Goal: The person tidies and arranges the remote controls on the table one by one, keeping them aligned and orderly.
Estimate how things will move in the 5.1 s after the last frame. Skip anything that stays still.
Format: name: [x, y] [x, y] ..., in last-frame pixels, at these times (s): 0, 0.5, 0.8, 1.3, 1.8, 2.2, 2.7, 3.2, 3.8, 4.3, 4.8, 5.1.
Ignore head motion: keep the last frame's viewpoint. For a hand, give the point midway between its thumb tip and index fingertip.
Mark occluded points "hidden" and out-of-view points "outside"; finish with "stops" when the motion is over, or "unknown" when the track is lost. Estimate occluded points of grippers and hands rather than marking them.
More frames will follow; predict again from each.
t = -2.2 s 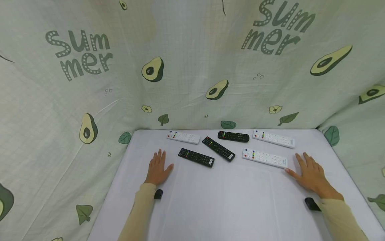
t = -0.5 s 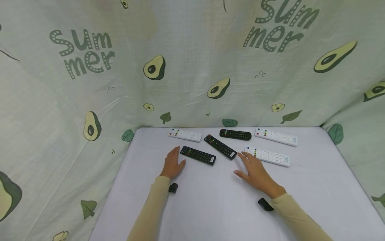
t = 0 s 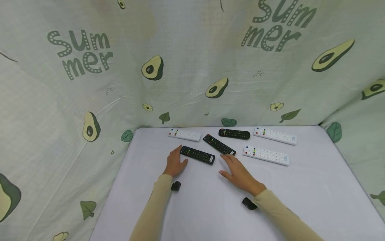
black remote with white label: [197, 155] [197, 155] [198, 155] [197, 158] [195, 163] [193, 167] [189, 171] [186, 174] [183, 176] [182, 175] [182, 165] [182, 165]
left hand: [184, 153] [185, 154] [185, 154] [184, 155] [182, 156] [182, 158] [182, 159] [180, 159] [177, 161] [178, 160] [189, 152] [195, 148]
right hand: [222, 165] [216, 161] [214, 161] [215, 165] [210, 173] [204, 180] [196, 185] [190, 188] [185, 192] [188, 187] [217, 162] [229, 155]

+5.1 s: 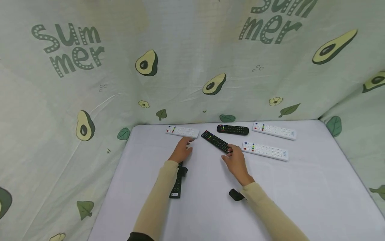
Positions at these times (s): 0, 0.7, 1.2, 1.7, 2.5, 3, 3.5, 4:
black remote with white label and red button: [217, 143] [218, 143] [218, 142] [218, 142] [217, 149] [215, 155] [211, 161] [205, 167]
left hand: [194, 145] [202, 140] [206, 139] [206, 139] [203, 141] [201, 143] [198, 146] [196, 150]
right hand: [227, 152] [233, 150] [233, 150] [234, 150] [232, 160] [228, 168] [224, 175] [216, 183]

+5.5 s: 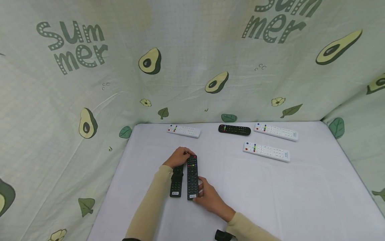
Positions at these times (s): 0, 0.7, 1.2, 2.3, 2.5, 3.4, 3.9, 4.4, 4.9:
white remote with colored buttons: [266, 152] [266, 152] [266, 152] [266, 152] [266, 152] [267, 151] [267, 152] [263, 153] [253, 154]
left hand: [193, 156] [194, 156] [199, 152] [227, 153] [230, 152] [242, 151] [248, 152] [245, 150] [232, 146]
right hand: [196, 191] [194, 190] [208, 182] [271, 161] [281, 160] [295, 158] [293, 157] [289, 158] [277, 161]

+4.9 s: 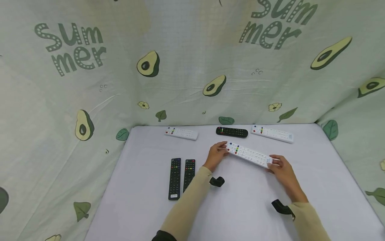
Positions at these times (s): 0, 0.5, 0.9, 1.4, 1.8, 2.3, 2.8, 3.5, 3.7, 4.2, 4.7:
white remote with colored buttons: [250, 155] [241, 161] [234, 168] [225, 174] [220, 178] [213, 180] [208, 182] stops
left hand: [229, 147] [223, 148] [217, 151] [215, 153] [213, 156] [211, 157] [208, 159] [208, 160] [208, 160] [202, 152] [183, 142]
right hand: [273, 162] [261, 171] [251, 181] [238, 191] [230, 195] [222, 199] [214, 197] [210, 196] [210, 196] [214, 180] [215, 160]

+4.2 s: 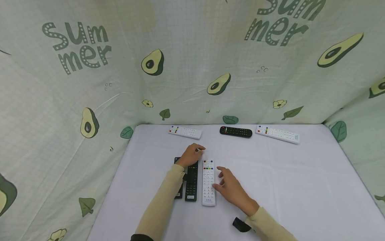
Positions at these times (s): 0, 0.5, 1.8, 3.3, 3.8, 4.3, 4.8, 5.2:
white remote with colored buttons: [185, 132] [185, 132] [185, 132] [191, 136] [194, 138] [201, 144] [208, 151] [214, 157]
left hand: [205, 152] [187, 142] [168, 132] [169, 132] [176, 135] [182, 137] [189, 142] [195, 144]
right hand: [217, 180] [218, 160] [208, 139] [207, 139] [211, 142] [219, 150] [227, 160] [232, 167]

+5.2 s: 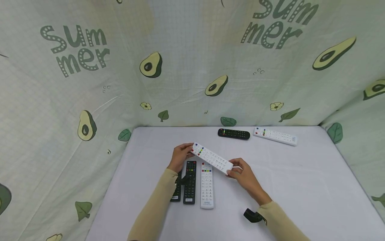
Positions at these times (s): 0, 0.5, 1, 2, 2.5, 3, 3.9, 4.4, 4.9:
white remote with colored buttons: [212, 159] [217, 167] [218, 174] [224, 183] [225, 183] stops
left hand: [194, 146] [201, 149] [209, 152] [222, 157] [224, 159] [226, 159] [228, 162] [225, 153] [220, 141]
right hand: [230, 169] [229, 180] [227, 191] [232, 202] [233, 202] [234, 201] [235, 200] [243, 181] [254, 157]

